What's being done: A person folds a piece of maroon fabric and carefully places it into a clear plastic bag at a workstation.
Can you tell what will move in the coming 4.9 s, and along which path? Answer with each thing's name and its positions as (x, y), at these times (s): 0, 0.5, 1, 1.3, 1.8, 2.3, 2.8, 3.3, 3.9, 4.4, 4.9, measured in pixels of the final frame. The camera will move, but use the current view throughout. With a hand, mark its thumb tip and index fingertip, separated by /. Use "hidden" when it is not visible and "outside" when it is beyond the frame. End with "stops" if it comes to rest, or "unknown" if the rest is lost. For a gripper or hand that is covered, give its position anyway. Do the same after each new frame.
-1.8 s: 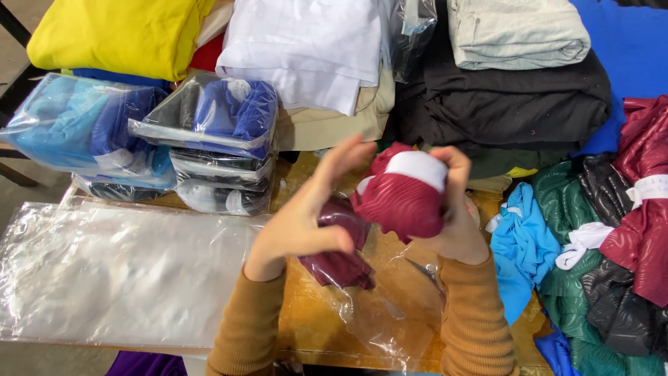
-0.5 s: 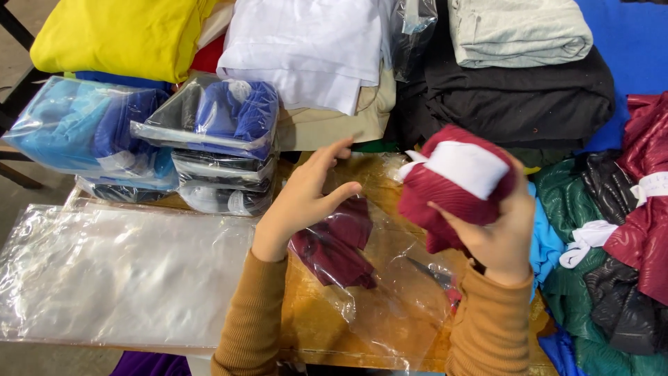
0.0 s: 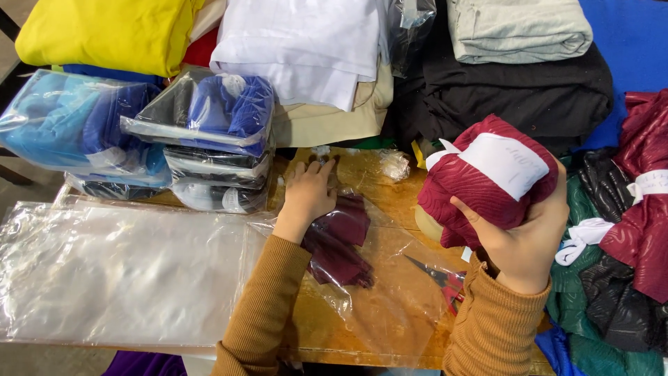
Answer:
maroon fabric bundle with white band: (487, 183) (478, 182) (481, 185) (533, 206) (593, 225) (531, 247) (469, 247) (418, 238) (404, 228) (393, 244) (388, 252)
maroon fabric bundle with white band: (338, 240) (338, 240) (339, 243) (348, 212) (345, 227) (325, 220) (325, 217) (320, 221) (308, 220) stops
clear plastic bag: (371, 272) (371, 271) (366, 261) (376, 217) (385, 232) (378, 221) (372, 218) (356, 226) (349, 226) (353, 232) (359, 230)
left hand: (332, 192)/(333, 158) (339, 206)/(358, 188) (344, 181)/(341, 185) (308, 185)/(311, 190) (305, 188)/(315, 192) (288, 185)/(300, 189) (291, 184)/(300, 189) (304, 197)/(305, 191) (377, 220)/(373, 179) (389, 201)/(381, 177) (302, 179)/(298, 142)
right hand: (457, 199)/(524, 154) (447, 203)/(516, 150) (449, 206)/(522, 153) (491, 223)/(605, 190) (567, 226)/(640, 217) (517, 257)/(530, 205) (459, 262)/(451, 206) (416, 239)/(402, 196) (399, 238)/(386, 189) (388, 250)/(386, 208) (377, 263)/(370, 220)

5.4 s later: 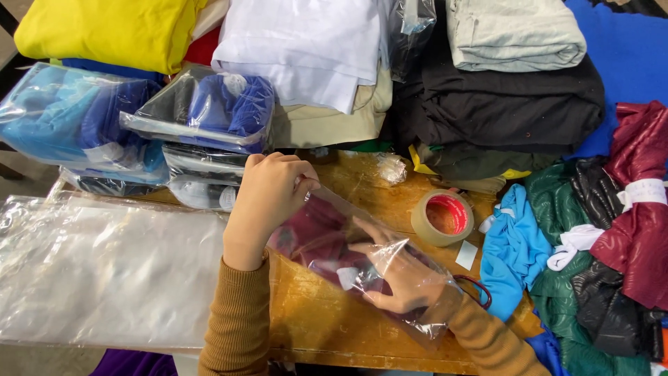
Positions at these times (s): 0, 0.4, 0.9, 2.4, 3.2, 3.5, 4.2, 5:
maroon fabric bundle with white band: (378, 284) (386, 293) (421, 280) (421, 280) (421, 280) (421, 280) (440, 287) (434, 290)
maroon fabric bundle with white band: (311, 232) (312, 231) (333, 221) (340, 246) (328, 263) (327, 255) (333, 262) (333, 261)
clear plastic bag: (360, 261) (363, 270) (374, 257) (388, 263) (390, 276) (385, 267) (389, 277) (394, 280)
left hand: (305, 177)/(312, 191) (322, 187)/(322, 188) (344, 184)/(343, 186) (326, 268)/(323, 206) (330, 291)/(335, 238) (319, 288)/(322, 223) (328, 270)/(328, 241) (323, 269)/(318, 252)
right hand: (365, 292)/(348, 250) (337, 265)/(334, 229) (337, 239)/(342, 214) (353, 270)/(366, 255) (329, 274)/(340, 259) (328, 266)/(332, 246) (350, 290)/(349, 243) (438, 282)/(408, 252)

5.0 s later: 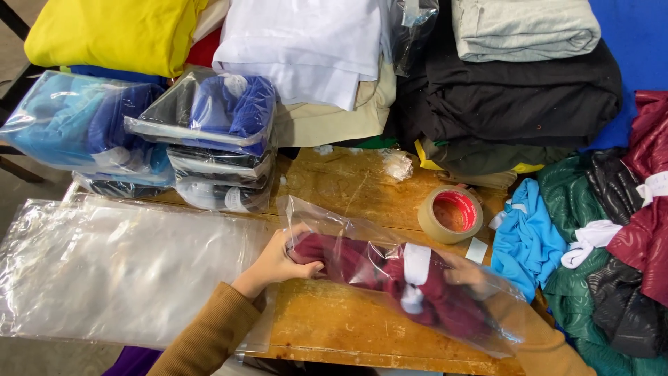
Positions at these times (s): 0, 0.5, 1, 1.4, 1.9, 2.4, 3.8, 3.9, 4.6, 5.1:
maroon fabric bundle with white band: (430, 287) (417, 297) (388, 279) (361, 276) (366, 263) (364, 249) (333, 242) (333, 245) (344, 246) (349, 254)
maroon fabric bundle with white band: (334, 258) (336, 259) (324, 254) (323, 256) (321, 261) (344, 294) (338, 298) (338, 299) (337, 302) (334, 290)
left hand: (324, 267)/(319, 249) (329, 271)/(329, 247) (335, 274)/(334, 243) (336, 280)/(335, 246) (340, 289)/(342, 244) (339, 261)/(331, 258) (330, 250)/(324, 228) (328, 248)/(325, 226) (324, 247)/(324, 232) (330, 287)/(316, 234)
right hand: (442, 278)/(412, 248) (427, 282)/(368, 258) (399, 275)/(377, 244) (374, 286)/(371, 281) (370, 276)/(373, 285) (380, 257)/(371, 251) (344, 265)/(332, 256) (336, 265)/(328, 256) (356, 294)/(344, 284) (349, 303)/(336, 265)

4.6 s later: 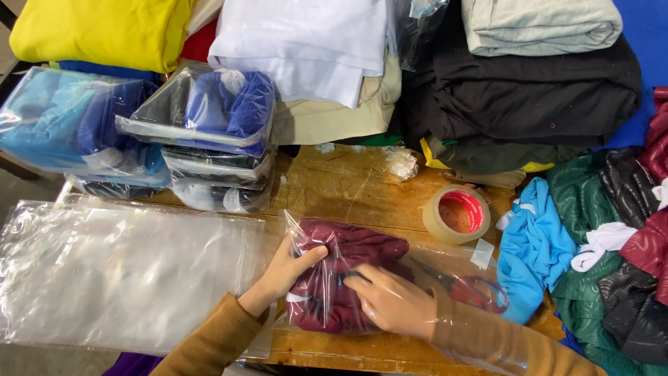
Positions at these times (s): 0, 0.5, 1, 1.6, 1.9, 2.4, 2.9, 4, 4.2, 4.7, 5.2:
maroon fabric bundle with white band: (348, 249) (353, 259) (349, 253) (335, 246) (336, 243) (334, 242) (331, 242) (333, 245) (332, 248) (320, 246) (327, 238)
left hand: (327, 250)/(326, 233) (333, 293)/(318, 239) (324, 263)/(321, 220) (322, 239)/(319, 209) (322, 242)/(322, 218) (320, 243)/(322, 216) (328, 250)/(322, 215) (325, 248)/(327, 218) (324, 250)/(327, 218) (325, 252)/(326, 235) (329, 254)/(329, 227)
right hand: (359, 298)/(347, 287) (351, 307)/(339, 269) (364, 308)/(356, 285) (352, 267)/(341, 245) (351, 271)/(348, 248) (348, 269)/(348, 244) (339, 255)/(333, 227) (355, 269)/(346, 226) (355, 270)/(348, 239) (339, 260)/(319, 234) (338, 251)/(337, 250)

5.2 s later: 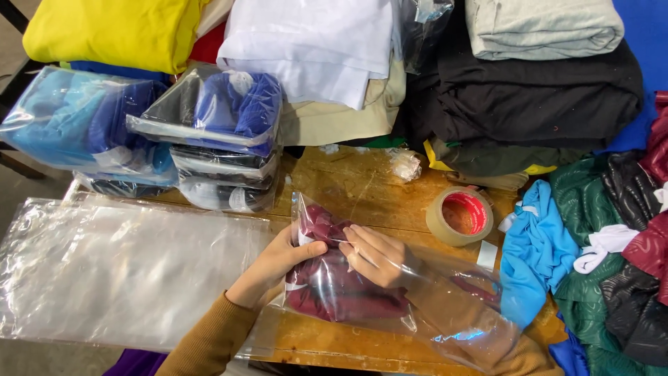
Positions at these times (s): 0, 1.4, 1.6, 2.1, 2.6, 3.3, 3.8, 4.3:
maroon fabric bundle with white band: (332, 238) (336, 237) (336, 236) (335, 239) (331, 237) (338, 214) (355, 214) (374, 229)
maroon fabric bundle with white band: (342, 297) (345, 291) (345, 290) (343, 293) (344, 292) (340, 264) (362, 262) (406, 248)
clear plastic bag: (388, 282) (388, 276) (389, 275) (388, 278) (389, 276) (389, 228) (403, 221) (406, 241)
left hand: (335, 253)/(334, 227) (329, 238)/(328, 224) (329, 235)/(327, 222) (328, 234)/(326, 219) (329, 236)/(327, 223) (290, 221)/(295, 203) (306, 230)/(315, 209) (347, 292)/(337, 210)
right hand: (343, 251)/(342, 249) (350, 257)/(344, 231) (349, 266)/(344, 232) (341, 264)/(347, 239) (340, 267)/(339, 237) (542, 234)/(516, 226) (374, 269)/(367, 255) (412, 246)/(415, 225)

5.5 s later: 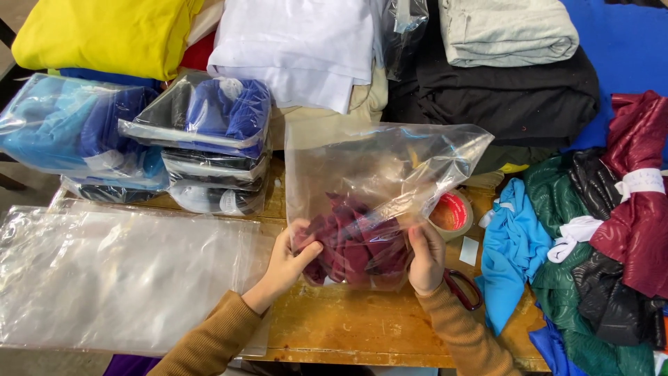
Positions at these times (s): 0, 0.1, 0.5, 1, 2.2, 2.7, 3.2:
maroon fabric bundle with white band: (336, 240) (335, 243) (332, 244) (323, 238) (320, 243) (322, 225) (323, 239)
maroon fabric bundle with white band: (376, 251) (377, 251) (376, 253) (367, 243) (366, 247) (367, 222) (366, 238)
clear plastic bag: (371, 204) (372, 206) (369, 202) (354, 193) (356, 205) (361, 173) (348, 212)
left hand: (322, 243)/(321, 230) (326, 246)/(324, 231) (327, 248)/(324, 231) (315, 237)/(308, 226) (316, 254)/(316, 222) (323, 253)/(312, 204) (326, 237)/(323, 229)
right hand: (415, 230)/(410, 244) (415, 230)/(409, 226) (440, 205)/(430, 209) (460, 194)/(456, 165) (528, 218)/(501, 201) (384, 245)/(386, 208) (372, 235)/(371, 211)

